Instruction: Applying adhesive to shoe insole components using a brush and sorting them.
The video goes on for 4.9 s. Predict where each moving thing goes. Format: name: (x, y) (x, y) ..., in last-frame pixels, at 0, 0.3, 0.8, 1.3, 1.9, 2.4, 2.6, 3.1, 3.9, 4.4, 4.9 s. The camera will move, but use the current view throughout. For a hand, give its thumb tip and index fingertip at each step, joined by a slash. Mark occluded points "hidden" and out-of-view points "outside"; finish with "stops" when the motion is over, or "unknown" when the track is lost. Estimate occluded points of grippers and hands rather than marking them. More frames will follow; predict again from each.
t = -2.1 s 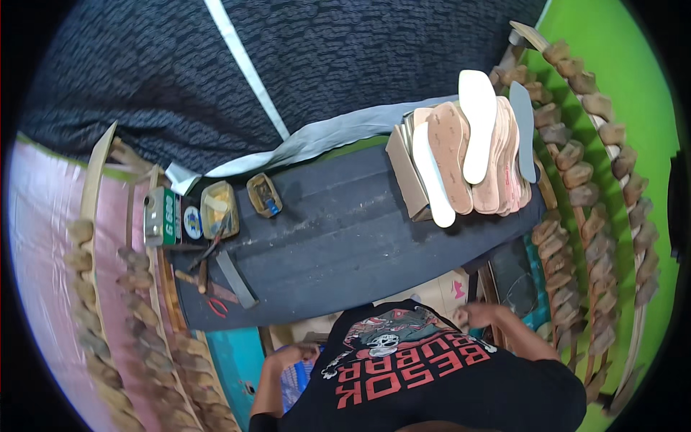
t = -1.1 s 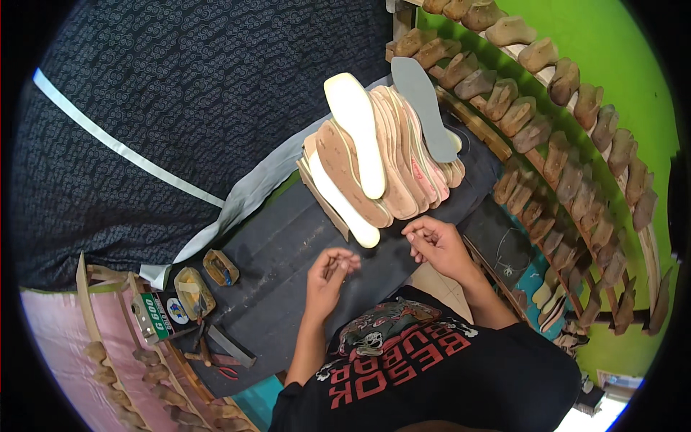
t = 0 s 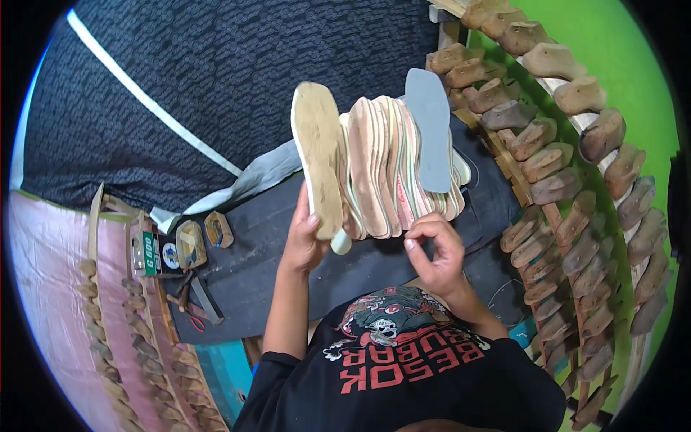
cream and tan shoe insole: (318, 157) (314, 242) (286, 282) (264, 285) (256, 289) (258, 285) (258, 282) (260, 281) (254, 258) (254, 264) (254, 265)
blue-handled glue brush: (219, 233) (219, 233) (219, 233) (219, 233) (222, 240) (226, 225) (228, 224) (234, 220) (238, 246) (230, 254) (224, 280)
left hand: (325, 213)/(325, 173) (303, 313)/(337, 274) (272, 311)/(317, 297) (262, 299)/(277, 289) (256, 301)/(270, 296) (256, 301)/(269, 291) (259, 299)/(269, 288) (261, 298)/(272, 286) (245, 276)/(260, 261) (245, 283)/(260, 266) (243, 283)/(260, 266)
right hand: (409, 241)/(412, 235) (369, 268)/(364, 235) (304, 288)/(303, 247) (282, 275)/(289, 251) (232, 245)/(224, 228) (231, 223)/(234, 222) (234, 222)/(236, 221) (240, 213)/(242, 220) (246, 249)/(251, 239) (244, 260)/(241, 250) (237, 289)/(233, 279)

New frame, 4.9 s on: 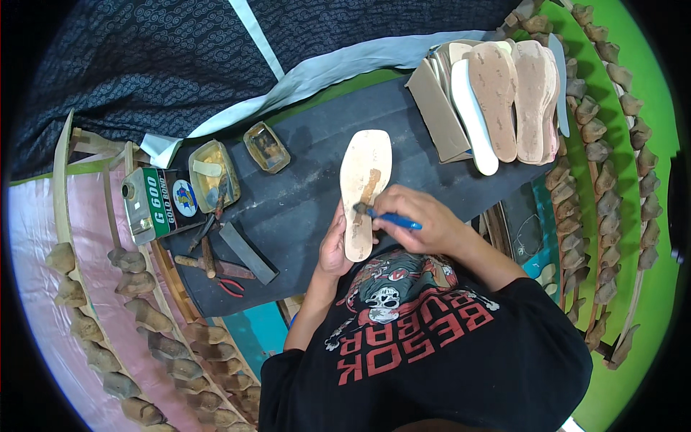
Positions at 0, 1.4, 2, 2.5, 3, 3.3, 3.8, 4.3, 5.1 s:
cream and tan shoe insole: (363, 190) (367, 177) (382, 187) (381, 185) (338, 203) (327, 215) (316, 216) (315, 212) (322, 198)
blue-handled glue brush: (389, 217) (396, 265) (412, 204) (402, 201) (341, 226) (293, 144) (272, 145) (281, 134) (342, 204)
left hand: (340, 218)/(349, 193) (347, 205)/(355, 180) (364, 213)/(372, 186) (359, 212)/(368, 187) (325, 226)/(331, 205) (317, 237)/(321, 218) (308, 239)/(310, 218) (307, 236)/(310, 214) (310, 223)/(313, 200)
right hand: (381, 227)/(383, 213) (397, 267)/(389, 258) (410, 211)/(405, 194) (398, 210)/(398, 197) (354, 234)/(342, 222) (295, 148)/(298, 144) (276, 147)/(283, 144) (285, 134)/(284, 132) (350, 210)/(345, 198)

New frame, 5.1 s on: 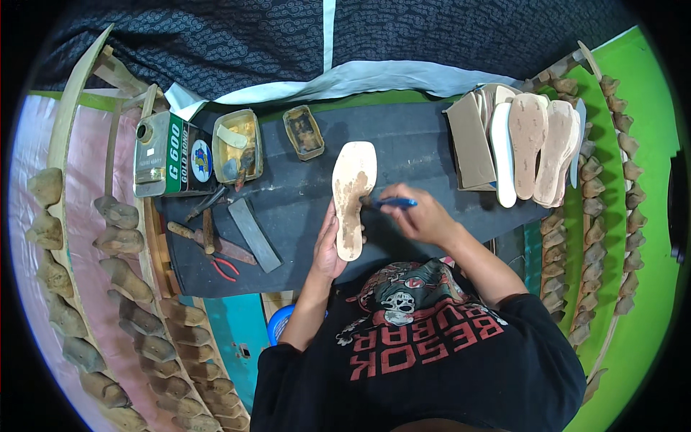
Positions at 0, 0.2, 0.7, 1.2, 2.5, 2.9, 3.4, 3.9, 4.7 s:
cream and tan shoe insole: (350, 195) (360, 203) (363, 205) (363, 203) (367, 171) (360, 170) (366, 171) (360, 166) (361, 165)
blue-handled glue brush: (391, 202) (410, 164) (398, 186) (380, 214) (390, 204) (378, 234) (395, 198) (388, 209) (402, 228)
left hand: (335, 217)/(337, 195) (343, 226)/(346, 204) (345, 227)/(348, 206) (344, 223)/(346, 202) (347, 196)/(353, 170) (345, 195)/(349, 169) (353, 198)/(356, 172) (346, 191)/(348, 167) (350, 185)/(352, 161)
right hand: (387, 211)/(387, 198) (405, 173)/(408, 163) (394, 195)/(395, 184) (375, 224)/(375, 211) (380, 213)/(383, 198) (376, 241)/(376, 227) (384, 199)/(390, 192) (377, 209)/(384, 199) (392, 228)/(398, 218)

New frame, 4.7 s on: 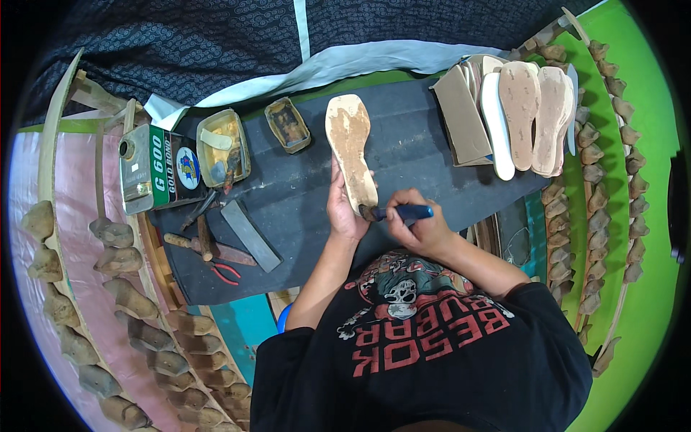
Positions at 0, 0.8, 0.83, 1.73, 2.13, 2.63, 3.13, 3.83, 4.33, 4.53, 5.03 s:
cream and tan shoe insole: (350, 152) (384, 156) (385, 155) (406, 175) (416, 176) (431, 173) (365, 196) (321, 213) (326, 189) (332, 172) (381, 160)
blue-handled glue brush: (398, 213) (433, 164) (434, 165) (467, 206) (484, 217) (489, 209) (438, 189) (308, 125) (340, 97) (381, 126) (441, 210)
left hand: (340, 173)/(340, 149) (374, 183)/(372, 160) (374, 184)/(371, 160) (406, 204)/(389, 181) (414, 208)/(395, 184) (428, 201)/(412, 178) (358, 220)/(351, 202) (315, 241)/(315, 220) (318, 219)/(317, 195) (327, 202)/(323, 178) (374, 185)/(367, 158)
right hand: (388, 214)/(393, 203) (422, 165)/(429, 156) (424, 169)/(430, 160) (460, 209)/(462, 202) (476, 218)/(480, 211) (483, 211)/(487, 204) (432, 193)/(432, 180) (305, 128)/(305, 123) (339, 93)/(334, 96) (379, 125)/(373, 124) (431, 213)/(433, 200)

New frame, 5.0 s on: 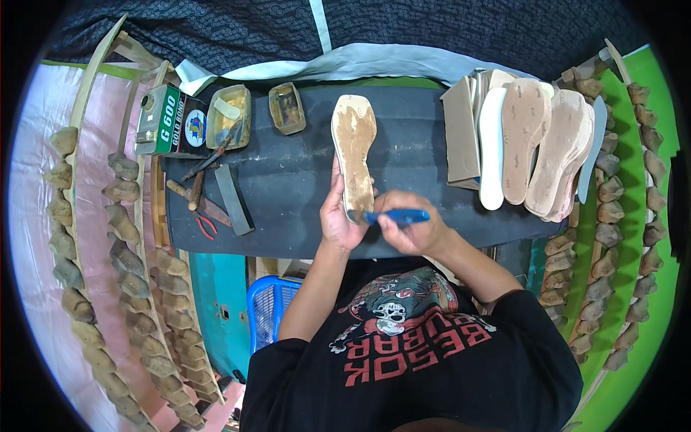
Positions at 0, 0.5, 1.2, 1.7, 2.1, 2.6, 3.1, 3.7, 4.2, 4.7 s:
cream and tan shoe insole: (354, 154) (371, 169) (371, 161) (395, 174) (395, 192) (395, 205) (394, 209) (400, 207) (392, 211) (388, 210)
blue-handled glue brush: (391, 217) (416, 218) (432, 204) (459, 144) (449, 167) (448, 174) (441, 199) (470, 171) (446, 203) (474, 167)
left hand: (338, 177)/(343, 151) (353, 192)/(352, 164) (357, 184)/(356, 156) (378, 201)/(377, 170) (379, 225)/(376, 194) (374, 236)/(374, 208) (374, 241)/(375, 213) (378, 242)/(377, 212) (372, 246)/(373, 216) (369, 244)/(367, 212)
right hand: (380, 218)/(384, 204) (401, 224)/(407, 214) (420, 209)/(428, 201) (451, 150)/(458, 138) (441, 177)/(447, 165) (438, 185)/(444, 174) (434, 201)/(441, 189) (456, 179)/(464, 168) (441, 203)/(448, 193) (458, 180)/(468, 168)

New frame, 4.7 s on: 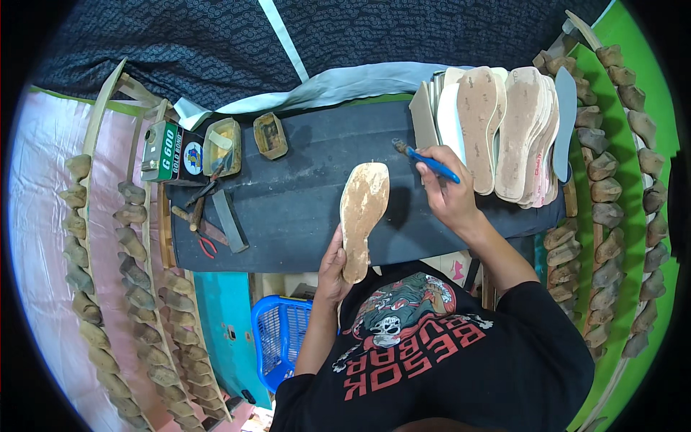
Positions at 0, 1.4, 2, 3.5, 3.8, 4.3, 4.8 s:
cream and tan shoe insole: (362, 217) (299, 223) (287, 213) (347, 219) (355, 221) (350, 226) (347, 231)
blue-handled glue brush: (426, 161) (289, 133) (277, 133) (369, 171) (390, 170) (392, 178) (380, 187)
left hand: (343, 250)/(345, 222) (288, 250)/(292, 231) (273, 237)/(280, 220) (331, 245)/(333, 223) (338, 248)/(342, 225) (332, 254)/(334, 231) (329, 259)/(332, 237)
right hand: (413, 176)/(420, 163) (291, 139)/(291, 131) (275, 135)/(278, 131) (371, 178)/(372, 165) (389, 181)/(389, 168) (390, 190)/(390, 175) (381, 199)/(381, 182)

